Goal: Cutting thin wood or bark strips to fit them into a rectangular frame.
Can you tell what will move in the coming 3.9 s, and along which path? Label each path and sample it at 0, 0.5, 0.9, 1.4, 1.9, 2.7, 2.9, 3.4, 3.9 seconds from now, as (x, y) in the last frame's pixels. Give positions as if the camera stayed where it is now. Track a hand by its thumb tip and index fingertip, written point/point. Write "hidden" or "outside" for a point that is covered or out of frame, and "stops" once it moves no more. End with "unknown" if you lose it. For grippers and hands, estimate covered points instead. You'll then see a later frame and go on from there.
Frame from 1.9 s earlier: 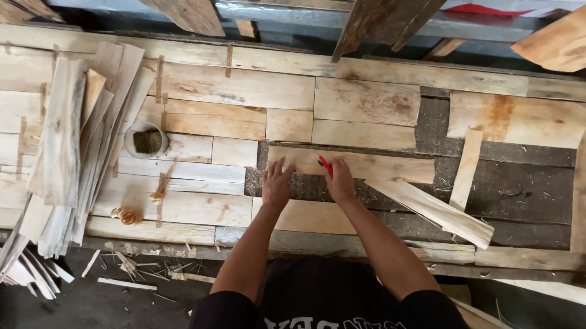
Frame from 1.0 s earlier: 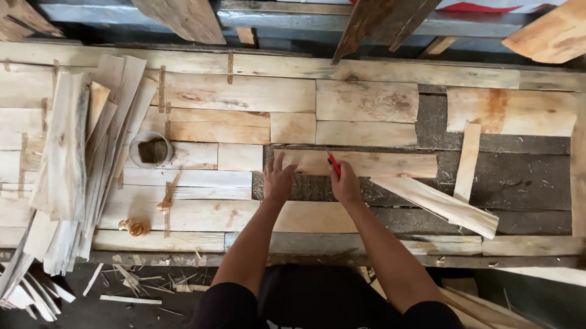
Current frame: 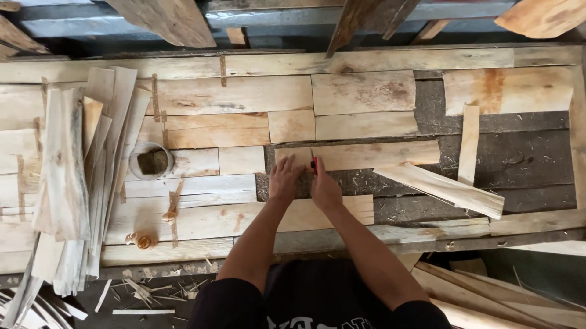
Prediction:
right hand: (314, 177)/(321, 155) (314, 177)/(317, 152) (309, 176)/(314, 151) (310, 177)/(315, 152) (309, 180)/(314, 156) (308, 191)/(314, 164) (310, 198)/(316, 171) (312, 187)/(319, 161) (309, 173)/(316, 149)

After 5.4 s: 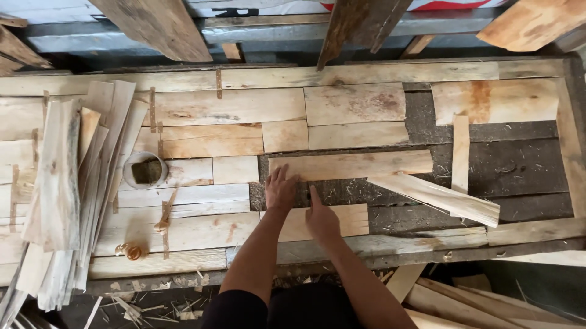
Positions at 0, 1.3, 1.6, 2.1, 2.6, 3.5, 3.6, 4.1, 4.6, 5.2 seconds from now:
red utility knife: (310, 189) (305, 170) (303, 170) (303, 175) (309, 194) (304, 170) (304, 170) (304, 180) (306, 188) (312, 189)
right hand: (308, 209)/(315, 185) (305, 183)/(310, 159) (304, 183)/(308, 160) (303, 188)/(308, 163) (306, 215)/(312, 190) (304, 181)/(309, 159) (304, 182)/(309, 159) (305, 196)/(310, 171) (305, 205)/(311, 179) (311, 203)/(317, 179)

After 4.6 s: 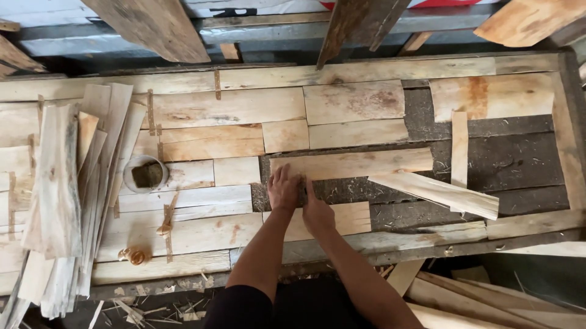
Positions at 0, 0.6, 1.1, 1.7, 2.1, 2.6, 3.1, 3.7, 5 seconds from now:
red utility knife: (306, 186) (312, 187) (305, 171) (306, 185) (307, 191) (311, 187) (332, 187) (315, 186) (305, 189)
small wood veneer offcut: hidden hidden hidden hidden (287, 171) (287, 171) (287, 176) (290, 185) (290, 186)
left hand: (297, 181)/(300, 177) (297, 183)/(300, 176) (299, 183)/(301, 178) (297, 183)/(300, 178) (298, 184)/(301, 180) (297, 184)/(299, 179) (294, 187)/(289, 162) (293, 195)/(290, 174) (293, 196)/(294, 173)
right hand: (306, 204)/(311, 177) (312, 202)/(317, 177) (305, 181)/(310, 158) (306, 203)/(312, 177) (308, 209)/(312, 184) (312, 202)/(316, 177) (329, 196)/(339, 174) (316, 200)/(319, 175) (306, 200)/(310, 177)

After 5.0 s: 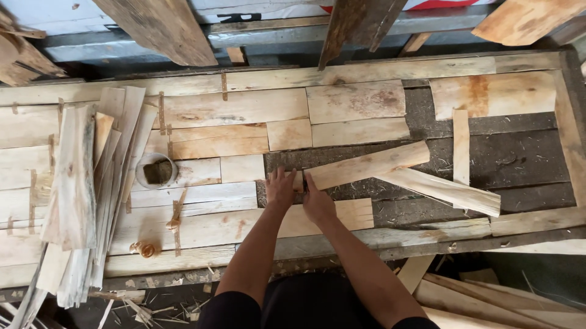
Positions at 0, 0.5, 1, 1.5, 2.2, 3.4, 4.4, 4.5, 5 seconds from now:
red utility knife: (305, 184) (305, 184) (305, 185) (306, 186) (333, 196) (349, 237) (342, 197) (341, 196) (323, 169)
long tan wood veneer strip: (366, 165) (366, 165) (366, 165) (366, 165) (366, 165) (366, 165) (369, 171) (366, 170) (345, 163)
small wood veneer offcut: (290, 182) (291, 182) (291, 183) (292, 183) (314, 212) hidden hidden hidden hidden
left hand: (293, 191)/(294, 169) (295, 192)/(294, 169) (295, 191)/(295, 169) (294, 189)/(294, 169) (318, 227)/(312, 202) (313, 231)/(306, 235) (316, 188)/(307, 183) (312, 186)/(306, 183) (286, 171)/(281, 168)
right hand: (306, 194)/(310, 172) (304, 195)/(311, 173) (306, 197)/(310, 173) (306, 199)/(311, 176) (326, 202)/(331, 206) (348, 252)/(355, 251) (338, 206)/(339, 206) (339, 200)/(341, 199) (330, 181)/(331, 163)

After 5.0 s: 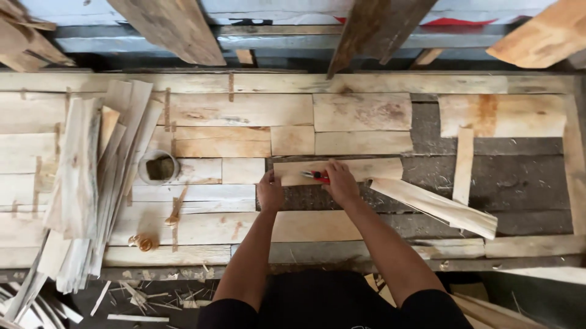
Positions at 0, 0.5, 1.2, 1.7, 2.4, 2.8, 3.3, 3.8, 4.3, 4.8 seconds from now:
left hand: (279, 174)/(275, 170) (275, 179)/(269, 167) (273, 179)/(269, 167) (274, 181)/(272, 166) (275, 180)/(272, 164) (278, 180)/(272, 164) (278, 181)/(271, 164) (279, 180)/(271, 168) (279, 181)/(268, 158) (278, 180)/(269, 159)
right hand: (323, 188)/(325, 170) (321, 183)/(322, 165) stops

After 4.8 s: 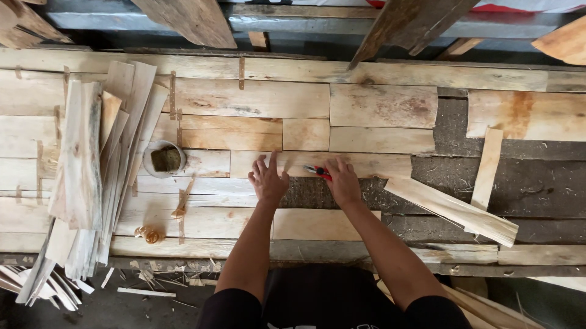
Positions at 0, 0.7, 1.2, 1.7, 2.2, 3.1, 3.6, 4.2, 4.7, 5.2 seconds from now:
red utility knife: (320, 171) (320, 171) (321, 169) (322, 170) (323, 170) (296, 153) (293, 152) (290, 150) (290, 152) (304, 152)
right hand: (328, 182)/(326, 160) (328, 182)/(327, 160) (328, 181)/(327, 160) (329, 181)/(328, 160) (327, 179)/(327, 162) (307, 157)/(299, 149) (310, 158)/(297, 148) (302, 154)/(296, 147) (303, 158)/(297, 150) (310, 155)/(304, 151)

